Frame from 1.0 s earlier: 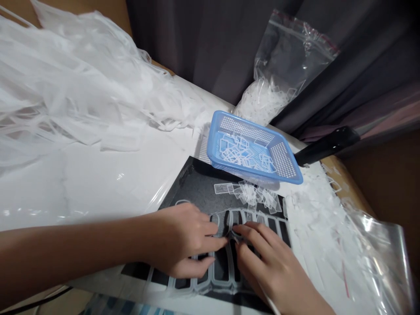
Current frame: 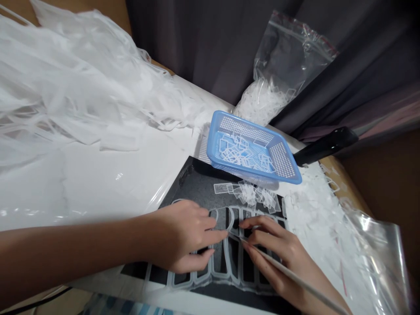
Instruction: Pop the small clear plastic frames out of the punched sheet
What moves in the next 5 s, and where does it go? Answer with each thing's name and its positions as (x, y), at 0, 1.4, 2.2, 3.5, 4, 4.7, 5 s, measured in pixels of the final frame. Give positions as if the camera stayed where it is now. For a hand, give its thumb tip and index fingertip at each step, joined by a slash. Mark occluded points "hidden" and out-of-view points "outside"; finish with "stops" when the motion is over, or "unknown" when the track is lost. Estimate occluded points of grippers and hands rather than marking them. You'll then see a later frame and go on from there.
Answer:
white-handled craft knife: (289, 274) hidden (290, 267) (270, 290) (286, 274) (278, 278) (267, 282)
left hand: (209, 249)/(225, 236) (207, 245)/(196, 248) (211, 263)/(232, 247) (204, 264)/(222, 258) (204, 261)/(221, 256) stops

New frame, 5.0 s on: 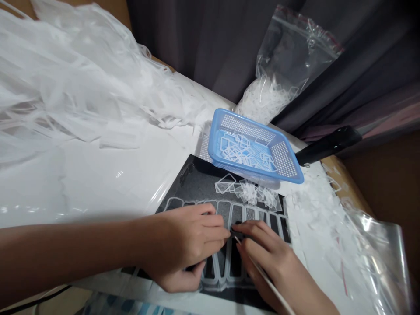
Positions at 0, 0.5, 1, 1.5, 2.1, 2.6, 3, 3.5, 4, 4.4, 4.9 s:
white-handled craft knife: (269, 282) (282, 265) (342, 260) (313, 261) (303, 266) (262, 307) (311, 274) (320, 236) (321, 222) (335, 254) (312, 268)
translucent punched plastic sheet: (222, 249) (225, 248) (226, 245) (222, 243) (222, 255) (222, 259) (233, 256) (239, 251) (249, 228) (253, 226) (246, 223)
small clear plastic frame: hidden (244, 212) (296, 183) hidden hidden hidden hidden hidden hidden hidden hidden
small clear plastic frame: hidden hidden hidden hidden hidden hidden (263, 212) (247, 217) (257, 215) stops
left hand: (202, 259)/(221, 255) (201, 260)/(222, 256) (204, 260)/(213, 258) (210, 262)/(192, 251) (210, 288)/(239, 245) (218, 294)/(240, 257) (216, 293)/(245, 257) (203, 286)/(244, 253) (266, 300)/(270, 267) (264, 271)/(268, 253) (256, 265)/(269, 251)
right hand: (246, 250)/(236, 260) (260, 228)/(253, 232) (297, 216)/(297, 215) (260, 232)/(264, 243) (256, 239)/(259, 253) (253, 260)/(241, 253) (286, 219)/(282, 219) (281, 215)/(287, 227) (293, 207)/(293, 216) (295, 233)/(301, 243) (278, 244)/(279, 254)

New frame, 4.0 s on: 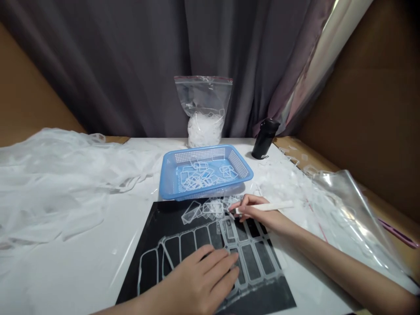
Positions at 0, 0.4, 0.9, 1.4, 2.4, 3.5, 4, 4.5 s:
white-handled craft knife: (264, 207) (278, 230) (270, 253) (263, 294) (305, 229) (282, 241) (278, 230) (278, 243)
small clear plastic frame: hidden hidden hidden hidden (259, 196) (233, 220) stops
left hand: (234, 306)/(237, 272) (227, 279)/(232, 260) (221, 277)/(234, 257) (219, 280)/(233, 258) (219, 280)/(233, 259) (225, 283)/(236, 254) (225, 281)/(235, 256) (223, 281)/(238, 251)
right hand: (238, 207)/(247, 213) (245, 228)/(253, 235) (239, 246)/(243, 255) (237, 261)/(233, 261) (275, 196)/(274, 200) (249, 243)/(258, 250) (247, 218)/(251, 228) (244, 242)/(254, 250)

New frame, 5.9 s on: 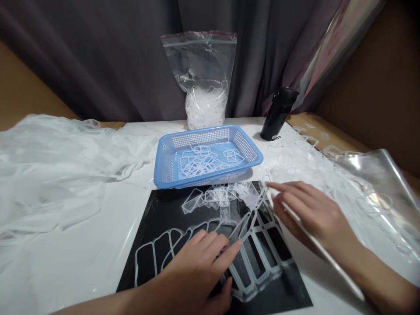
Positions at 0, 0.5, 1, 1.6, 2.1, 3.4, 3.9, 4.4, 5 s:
white-handled craft knife: (318, 245) (365, 235) (308, 236) (302, 247) (303, 281) (394, 189) (319, 226) (309, 238) (302, 241)
translucent punched plastic sheet: (211, 234) (211, 235) (209, 236) (206, 238) (203, 238) (200, 238) (201, 239) (202, 239) (198, 240)
small clear plastic frame: (259, 201) (313, 179) hidden hidden hidden hidden hidden hidden hidden
small clear plastic frame: hidden hidden hidden hidden (250, 231) (336, 154) hidden hidden hidden
left hand: (224, 276)/(243, 245) (226, 278)/(243, 246) (226, 282)/(237, 266) (224, 285)/(243, 271) (223, 289)/(241, 279) (224, 289)/(232, 285) (224, 291)/(230, 285) (219, 294)/(220, 290) outside/(247, 250)
right hand: (277, 205)/(273, 210) (307, 183)/(310, 189) (260, 226)/(270, 236) (257, 242)/(268, 251) (262, 234)/(262, 241) (291, 186)/(288, 187) (266, 212)/(272, 223) (261, 230)/(271, 240) (263, 244)/(268, 252)

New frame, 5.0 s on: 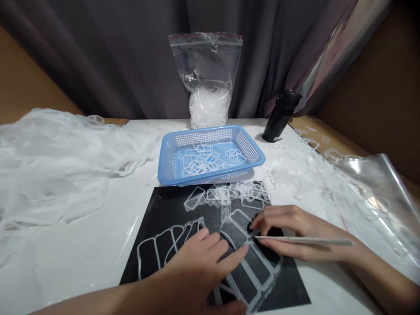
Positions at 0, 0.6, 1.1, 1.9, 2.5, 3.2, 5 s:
white-handled craft knife: (303, 240) (296, 228) (283, 237) (296, 228) (308, 237) (307, 245) (377, 205)
small clear plastic frame: (241, 222) (241, 222) (241, 222) (241, 222) (241, 222) (241, 222) (309, 170)
left hand: (243, 312)/(248, 248) (243, 310)/(245, 253) (248, 314)/(245, 256) outside/(251, 262) outside/(252, 264) outside/(253, 263) outside/(252, 264)
right hand: (265, 242)/(269, 250) (256, 205)/(249, 210) (251, 214)/(254, 218) (256, 204)/(252, 205) (269, 242)/(261, 247) (265, 244)/(261, 252) (301, 176)/(297, 161)

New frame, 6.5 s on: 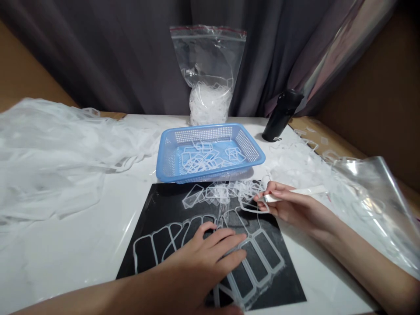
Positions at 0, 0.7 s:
right hand: (271, 192)/(271, 197) (281, 177)/(261, 185)

